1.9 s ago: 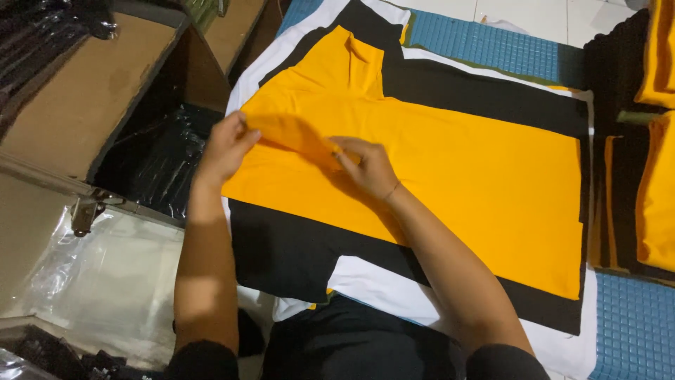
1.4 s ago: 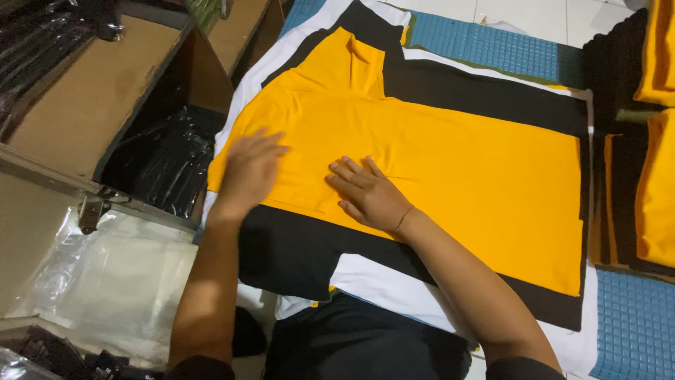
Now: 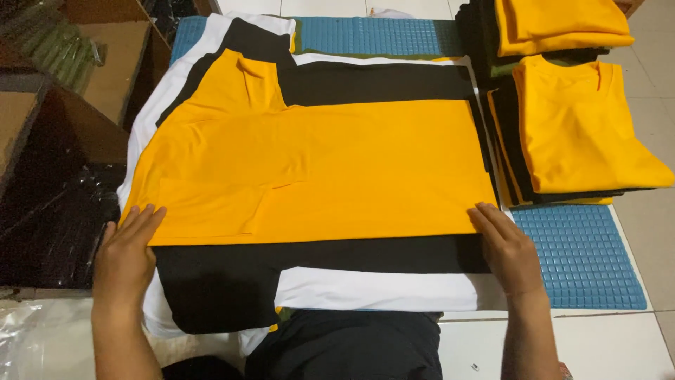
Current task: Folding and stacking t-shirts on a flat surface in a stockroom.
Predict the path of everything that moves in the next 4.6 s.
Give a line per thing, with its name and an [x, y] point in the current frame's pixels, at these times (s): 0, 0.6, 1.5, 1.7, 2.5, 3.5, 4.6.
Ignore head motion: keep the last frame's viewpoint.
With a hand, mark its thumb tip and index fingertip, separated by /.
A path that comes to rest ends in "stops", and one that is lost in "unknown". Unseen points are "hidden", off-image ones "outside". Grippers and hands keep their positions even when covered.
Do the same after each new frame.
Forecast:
yellow t-shirt: [316, 174] [315, 200] [322, 201] [322, 215] [324, 220] [321, 221] [316, 218]
left hand: [136, 251]/[162, 209] [259, 209]/[259, 182] [280, 143]/[272, 138] [271, 185]/[267, 182] [155, 166]/[143, 151] [142, 171]/[150, 160] [280, 203]/[292, 181]
right hand: [479, 229]/[471, 211] [436, 204]/[433, 183] [488, 149]/[488, 150] [493, 187]/[494, 193] [273, 147]/[298, 154] [210, 274]/[214, 265] [417, 209]/[423, 168]

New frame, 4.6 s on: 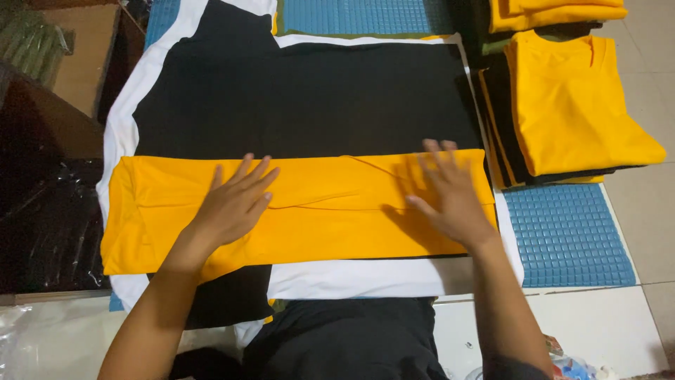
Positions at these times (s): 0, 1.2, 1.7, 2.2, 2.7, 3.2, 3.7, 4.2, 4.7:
left hand: [268, 195]/[279, 172] [168, 280]/[185, 259] [141, 177]/[145, 177] [157, 198]/[149, 180] [231, 204]/[230, 175] [299, 223]/[308, 194] [433, 189]/[435, 172] [445, 159]/[461, 157] [383, 233]/[385, 196]
right hand: [409, 196]/[414, 154] [255, 248]/[236, 243] [240, 172]/[239, 168] [246, 194]/[248, 171] [261, 214]/[266, 174] [447, 192]/[473, 172] [471, 198]/[486, 191] [466, 192]/[486, 185] [479, 185]/[469, 170]

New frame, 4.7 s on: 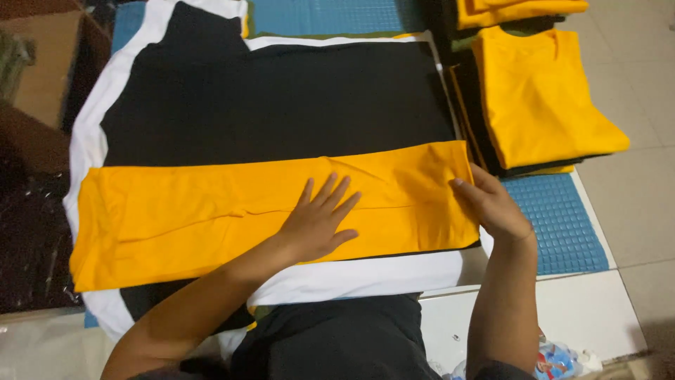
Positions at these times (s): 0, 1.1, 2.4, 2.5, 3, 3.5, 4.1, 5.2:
yellow t-shirt: [285, 211] [244, 215] [237, 213] [262, 209] [291, 203] [230, 214] [231, 216] [227, 207]
left hand: [359, 232]/[361, 195] [262, 206]/[233, 170] [290, 249]/[277, 217] [306, 256]/[298, 220] [253, 201]/[285, 183] [180, 214]/[178, 193] [204, 218]/[197, 186] [231, 220]/[212, 190]
right hand: [451, 180]/[442, 166] [340, 185]/[338, 168] [351, 198]/[359, 200] [370, 188]/[378, 189] [349, 167]/[353, 163] [277, 178]/[291, 177] [262, 194]/[271, 154] [285, 210]/[279, 200]

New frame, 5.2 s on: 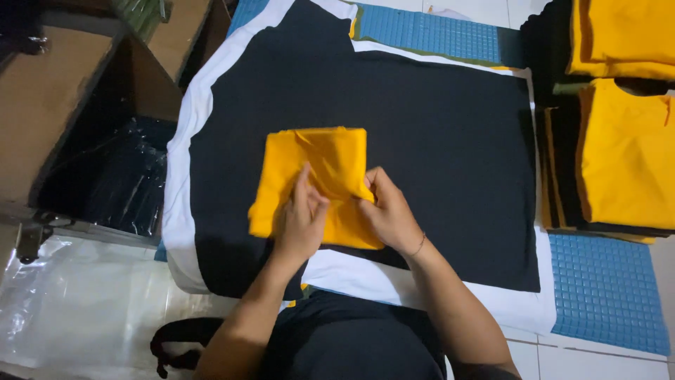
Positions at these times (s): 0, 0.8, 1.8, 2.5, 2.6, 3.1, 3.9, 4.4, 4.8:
yellow t-shirt: [316, 185] [360, 188] [590, 182] [660, 156] [631, 156] stops
black t-shirt: [378, 150] [378, 150] [378, 150] [378, 150] [378, 150] [386, 155] [357, 164] [370, 131] [371, 119]
left hand: [324, 197]/[305, 166] [315, 206]/[302, 185] [540, 220]/[540, 177] [481, 250]/[508, 221] [430, 275]/[470, 238] [346, 233]/[356, 235] [196, 259]/[206, 242] [209, 94]/[209, 83] [211, 102]/[202, 131]
right hand: [365, 202]/[364, 191] [389, 215]/[412, 203] [665, 219]/outside [633, 177]/outside [622, 186]/[645, 175] [391, 252]/[395, 223] [550, 276]/[548, 252] [548, 167]/[546, 151] [518, 164]/[553, 149]

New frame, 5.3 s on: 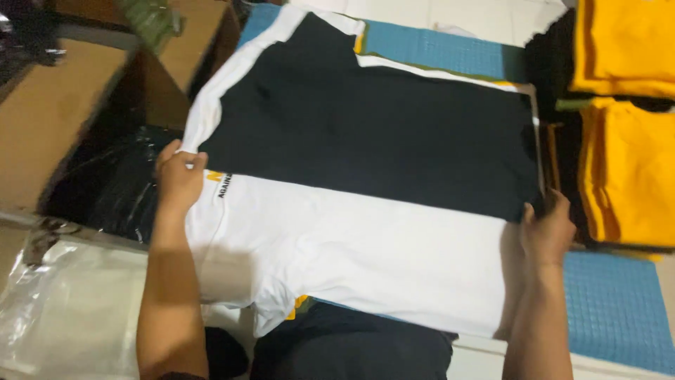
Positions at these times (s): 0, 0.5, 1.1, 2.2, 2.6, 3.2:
black t-shirt: [369, 132] [366, 141] [361, 178] [381, 175] [377, 178] [368, 178]
left hand: [202, 155]/[200, 159] [179, 162]/[170, 165] [181, 203]/[167, 196] [263, 114]/[257, 101] [194, 173]/[217, 173] [300, 173]/[279, 155]
right hand: [529, 206]/[552, 191] [551, 231]/[559, 219] [543, 275]/[576, 263] [325, 140]/[335, 139] [308, 216]/[305, 210] [426, 210]/[435, 181]

